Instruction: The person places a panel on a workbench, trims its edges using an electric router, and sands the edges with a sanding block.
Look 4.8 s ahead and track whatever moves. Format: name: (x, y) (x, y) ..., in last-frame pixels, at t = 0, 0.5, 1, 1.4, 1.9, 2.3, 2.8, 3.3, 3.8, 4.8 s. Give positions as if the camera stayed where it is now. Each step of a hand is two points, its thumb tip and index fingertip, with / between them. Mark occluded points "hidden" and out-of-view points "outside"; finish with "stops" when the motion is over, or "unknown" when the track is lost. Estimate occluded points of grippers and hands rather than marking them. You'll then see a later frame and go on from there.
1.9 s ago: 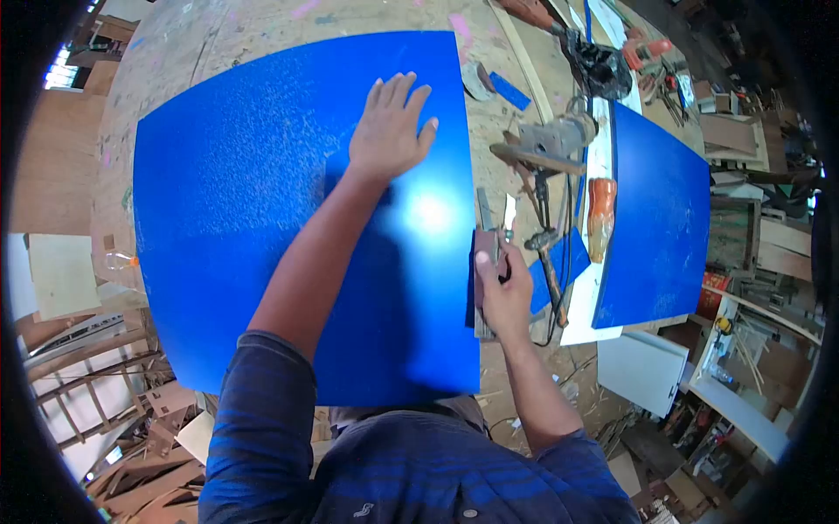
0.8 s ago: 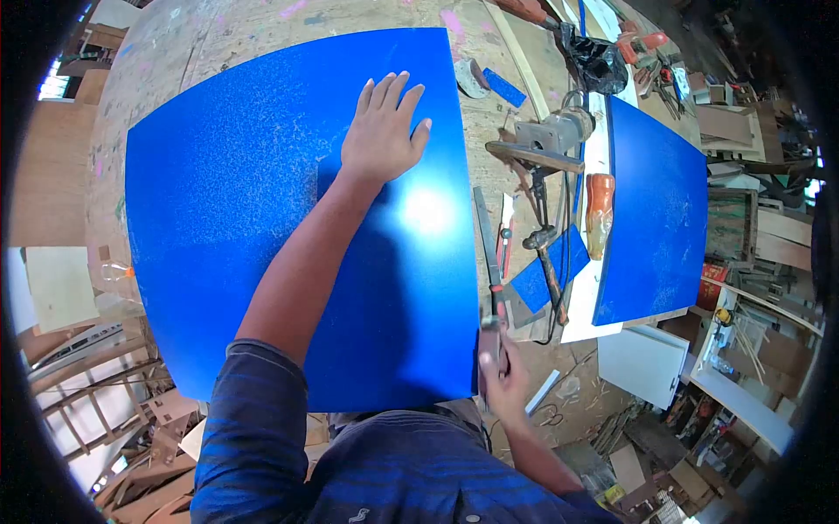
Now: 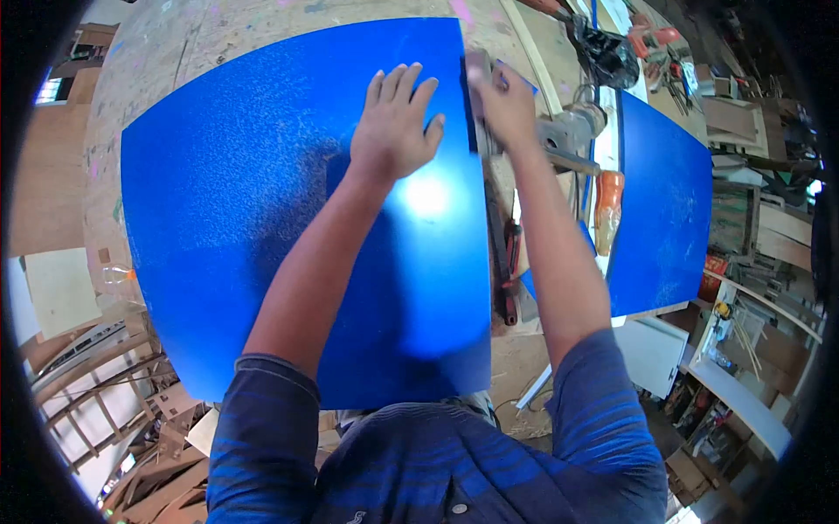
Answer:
sanding block: (481, 100) (500, 312) (485, 108) (502, 354) (508, 249) (507, 241) (511, 393) (538, 387) (534, 386) (506, 264)
left hand: (438, 115)/(431, 78) (439, 116)/(433, 78) (439, 114)/(434, 77) (441, 115)/(437, 79) (444, 113)/(442, 79) (444, 113)/(442, 81) (481, 129)/(488, 108) (485, 379)/(493, 371) (484, 394)/(496, 388) (475, 156)/(483, 125)
right hand: (472, 76)/(487, 77) (493, 309)/(508, 286) (475, 87)/(490, 84) (492, 352)/(510, 328) (496, 259)/(510, 228) (492, 264)/(516, 231) (499, 406)/(520, 383) (528, 395)/(548, 379) (524, 393)/(542, 375) (494, 295)/(508, 259)

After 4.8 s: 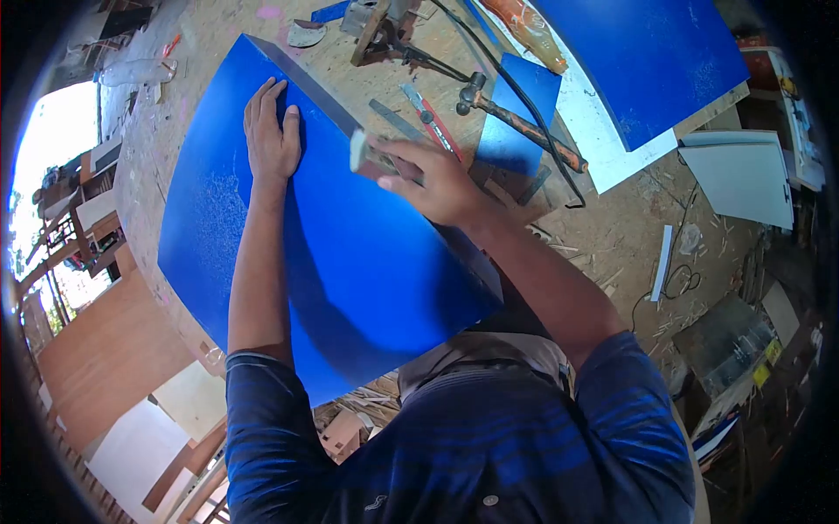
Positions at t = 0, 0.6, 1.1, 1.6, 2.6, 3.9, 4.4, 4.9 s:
sanding block: (383, 161) (387, 167) (416, 203) (269, 60) (259, 41) (510, 311) (582, 301) (577, 304)
left hand: (295, 105)/(282, 80) (292, 106)/(283, 80) (280, 110)/(257, 87) (276, 111)/(242, 89) (276, 112)/(238, 90) (279, 76)/(258, 51) (464, 242)/(461, 195) (499, 316)/(502, 306)
right hand: (395, 199)/(382, 155) (399, 201)/(383, 156) (422, 231)/(409, 187) (263, 72)/(266, 45) (241, 49)/(249, 23) (511, 336)/(513, 296) (573, 318)/(591, 285) (565, 319)/(585, 285)

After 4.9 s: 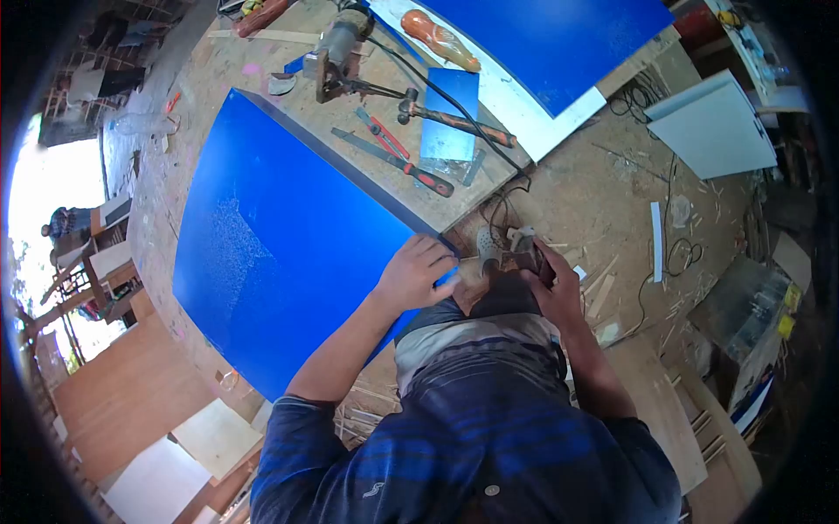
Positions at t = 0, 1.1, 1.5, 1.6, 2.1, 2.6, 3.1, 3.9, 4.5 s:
sanding block: (532, 259) (479, 267) (473, 273) (468, 280) (472, 273) (472, 277) (473, 261) (468, 272) (469, 278)
left hand: (454, 276)/(452, 264) (446, 245)/(434, 247) (449, 244)/(438, 246) (449, 247)/(438, 249) (458, 276)/(451, 257) (457, 275)/(457, 220) (459, 273)/(455, 209) stops
right hand: (524, 275)/(537, 241) (476, 253)/(481, 246) (470, 260)/(471, 250) (471, 267)/(468, 259) (471, 259)/(467, 259) (468, 266)/(471, 265) (466, 252)/(470, 245) (465, 263)/(479, 242) (465, 269)/(481, 248)

